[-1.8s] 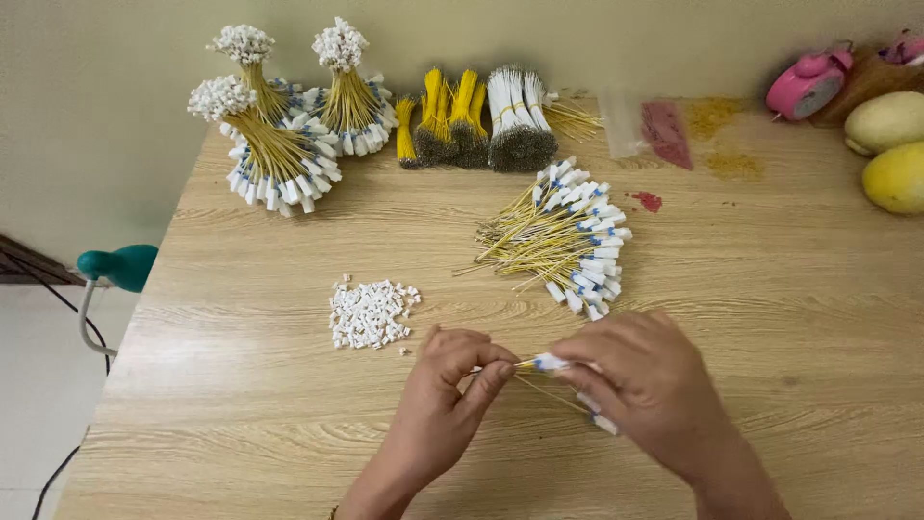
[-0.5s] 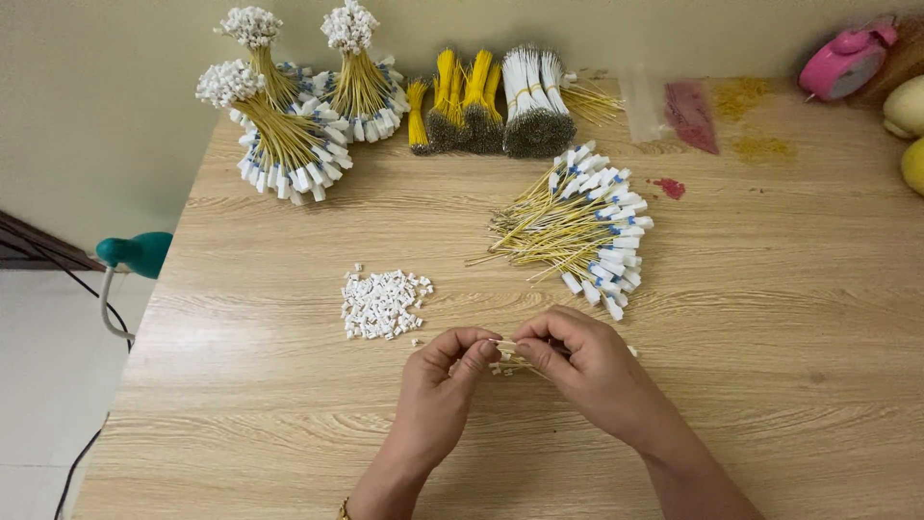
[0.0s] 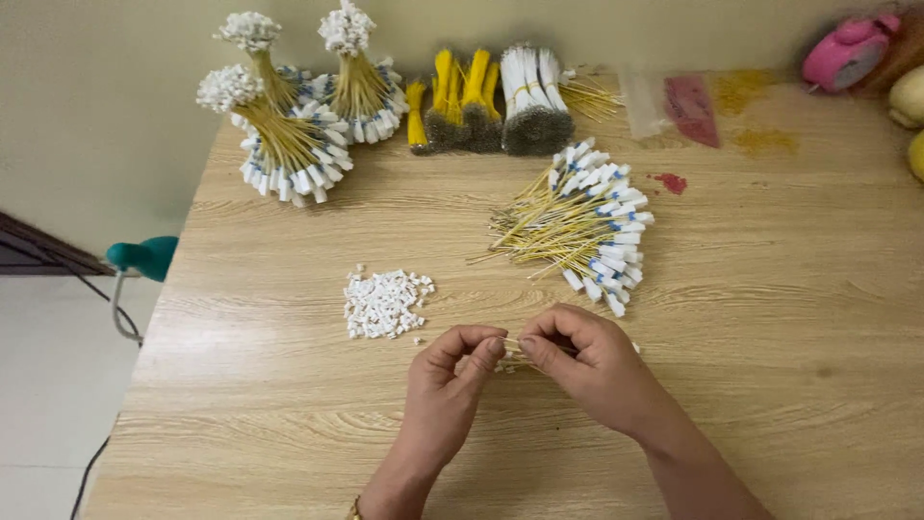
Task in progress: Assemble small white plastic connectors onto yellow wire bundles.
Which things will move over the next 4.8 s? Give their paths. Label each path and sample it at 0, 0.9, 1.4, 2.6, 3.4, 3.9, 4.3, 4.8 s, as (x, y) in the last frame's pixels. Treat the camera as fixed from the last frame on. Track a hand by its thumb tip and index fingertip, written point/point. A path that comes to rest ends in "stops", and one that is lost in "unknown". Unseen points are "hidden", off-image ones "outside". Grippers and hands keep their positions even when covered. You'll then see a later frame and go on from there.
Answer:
yellow wire with white and blue terminal: (513, 341) (524, 349) (530, 348) (523, 346) (525, 347) (526, 347) (548, 352) (554, 351)
left hand: (496, 344)/(503, 337) (423, 305)/(417, 301) (419, 299)/(417, 301) (489, 342)/(501, 335) stops

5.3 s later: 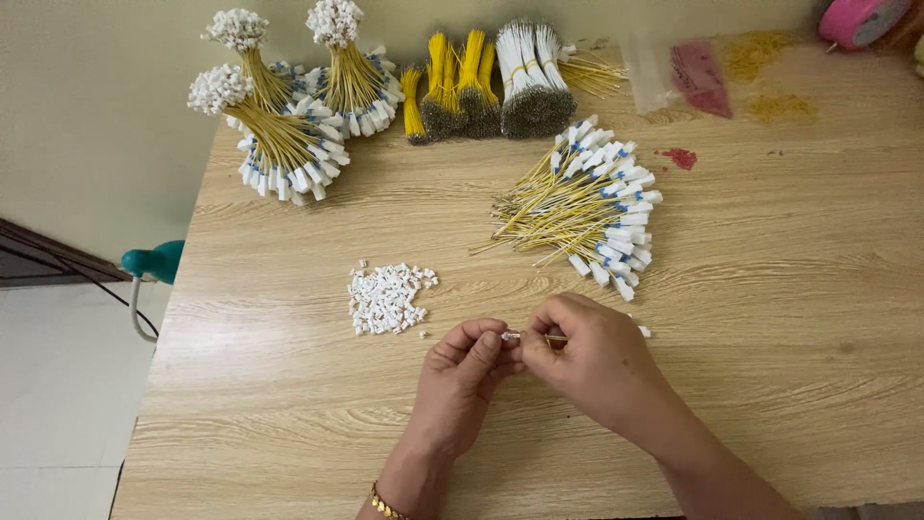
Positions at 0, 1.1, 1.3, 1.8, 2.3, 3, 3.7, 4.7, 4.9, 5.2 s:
yellow wire with white and blue terminal: hidden hidden hidden hidden hidden (563, 318) (546, 339) (509, 344) stops
left hand: (489, 335)/(500, 329) (500, 343)/(502, 327) (498, 343)/(499, 328) (509, 352)/(503, 330) (511, 357)/(514, 335) (547, 331)/(523, 279) (538, 349)/(532, 339) (500, 354)/(498, 349) (503, 354)/(499, 346) (505, 357)/(509, 353)
right hand: (526, 338)/(538, 335) (521, 345)/(533, 345) (519, 343)/(531, 348) (644, 219)/(648, 204) (630, 231)/(635, 208) (584, 320)/(588, 306) (572, 347)/(572, 327) (517, 353)/(518, 341) (518, 350)/(519, 341) (524, 348)/(529, 346)

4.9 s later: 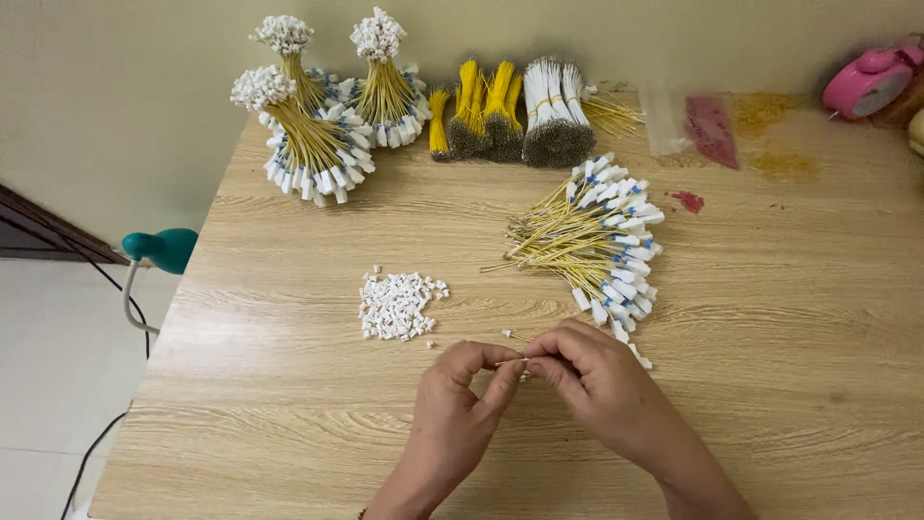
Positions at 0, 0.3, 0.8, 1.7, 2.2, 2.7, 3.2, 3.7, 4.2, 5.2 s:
yellow wire with white and blue terminal: (523, 360) (523, 360) (525, 358) (530, 366) (543, 370) (535, 363) (534, 365) (561, 374) stops
small white plastic connector: (430, 344) (430, 344) (430, 344) (430, 344) (430, 344) (469, 354) (510, 364) (509, 363) (511, 365) hidden
left hand: (516, 367)/(512, 359) (517, 370)/(519, 367) (508, 365)/(515, 359) (509, 373)/(514, 370) (434, 357)/(426, 339) (444, 348)/(438, 345) (498, 366)/(506, 355) (496, 365)/(505, 354) (499, 367)/(508, 358) (508, 375)/(516, 368)
right hand: (532, 365)/(533, 356) (536, 363)/(540, 362) (537, 361)/(536, 366) (541, 375)/(541, 377) (539, 377)/(540, 381) (538, 372)/(538, 377) (539, 371)/(540, 375) (538, 374)/(539, 377) (534, 378)/(539, 376) (542, 370)/(548, 368)

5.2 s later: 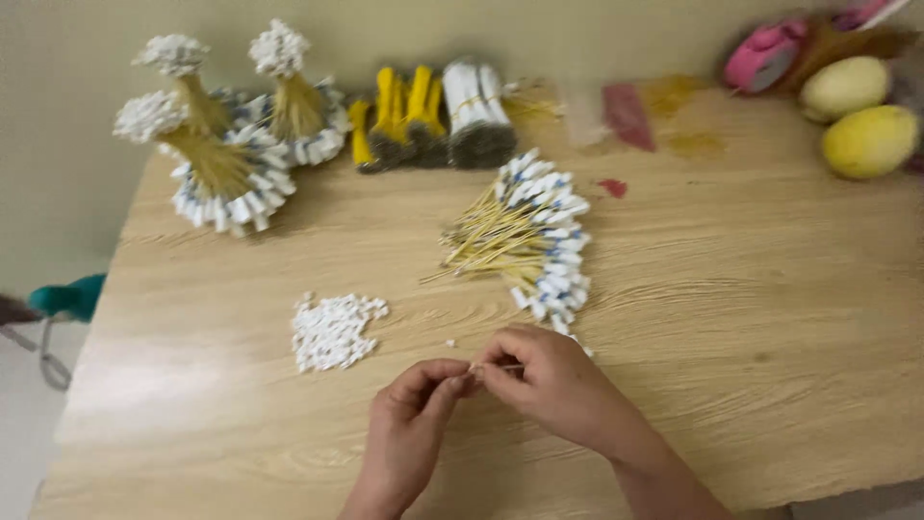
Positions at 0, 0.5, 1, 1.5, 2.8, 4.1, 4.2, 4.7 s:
yellow wire with white and blue terminal: hidden (540, 265) (520, 314) (499, 347) (468, 365) (478, 367) stops
left hand: (457, 382)/(465, 373) (456, 380)/(456, 356) (509, 349)/(493, 307) (452, 372)/(457, 383) (445, 369)/(455, 362) (388, 341)/(383, 341) (413, 361)/(409, 358) (453, 378)/(452, 363)
right hand: (484, 373)/(491, 370) (549, 272)/(557, 262) (554, 331)/(550, 314) (556, 313)/(556, 284) (484, 369)/(477, 367) (486, 373)/(488, 377) stops

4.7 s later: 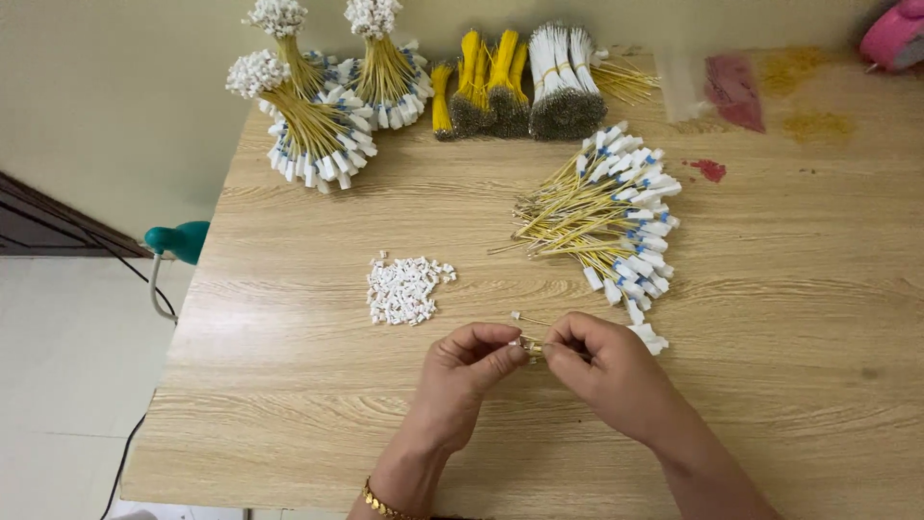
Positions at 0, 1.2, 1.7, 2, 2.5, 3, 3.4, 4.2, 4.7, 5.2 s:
yellow wire with white and blue terminal: (540, 344) (543, 344) (544, 345) (545, 345) (572, 354) (543, 347) (541, 346) (537, 343) (529, 335) (534, 341)
left hand: (514, 352)/(515, 337) (516, 343)/(527, 342) (512, 341)/(522, 332) (513, 342)/(525, 333) (521, 350)/(520, 332) (524, 350)/(524, 336) (521, 348)/(520, 331) (523, 347)/(522, 331) (506, 332)/(507, 318) (515, 339)/(512, 320)
right hand: (550, 352)/(551, 360) (549, 347)/(545, 351) (550, 348)/(551, 354) (551, 347)/(555, 355) (547, 359)/(555, 354) (550, 356)/(552, 361) (549, 352)/(551, 357) (543, 350)/(549, 359) (542, 343)/(543, 328) (541, 348)/(544, 342)

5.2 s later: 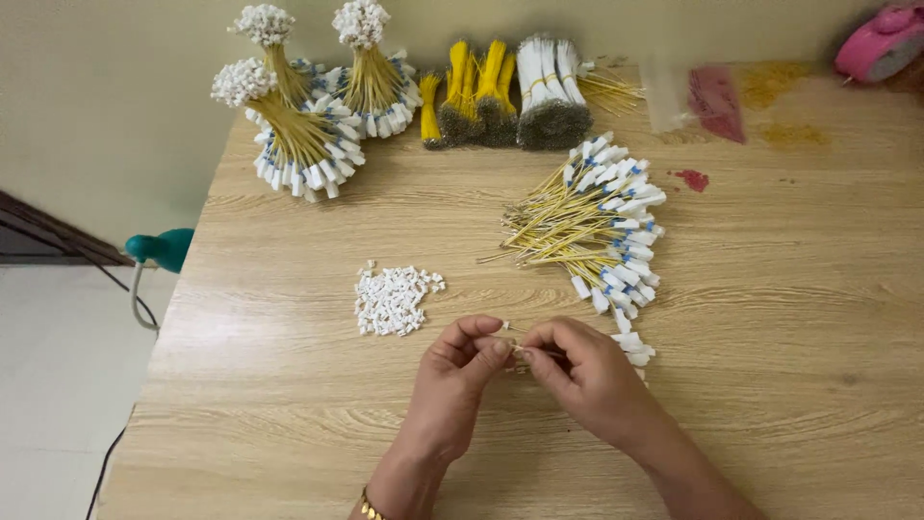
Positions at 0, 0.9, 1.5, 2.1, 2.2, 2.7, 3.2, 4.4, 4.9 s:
yellow wire with white and blue terminal: hidden hidden (592, 266) (563, 333) (552, 334) (522, 347) (530, 361) (522, 271) (525, 277)
left hand: (502, 346)/(499, 327) (509, 366)/(508, 346) (553, 349)/(536, 304) (491, 351)/(494, 358) (496, 348)/(501, 355) (515, 358)/(518, 356) (515, 367)/(511, 366) (489, 276)/(495, 268) (506, 287)/(516, 284)
right hand: (528, 355)/(531, 349) (666, 235)/(669, 222) (654, 290)/(649, 260) (636, 338)/(628, 309) (606, 345)/(601, 307) (538, 351)/(536, 351) (542, 369)/(540, 370) (534, 275)/(533, 280) (535, 282)/(540, 288)

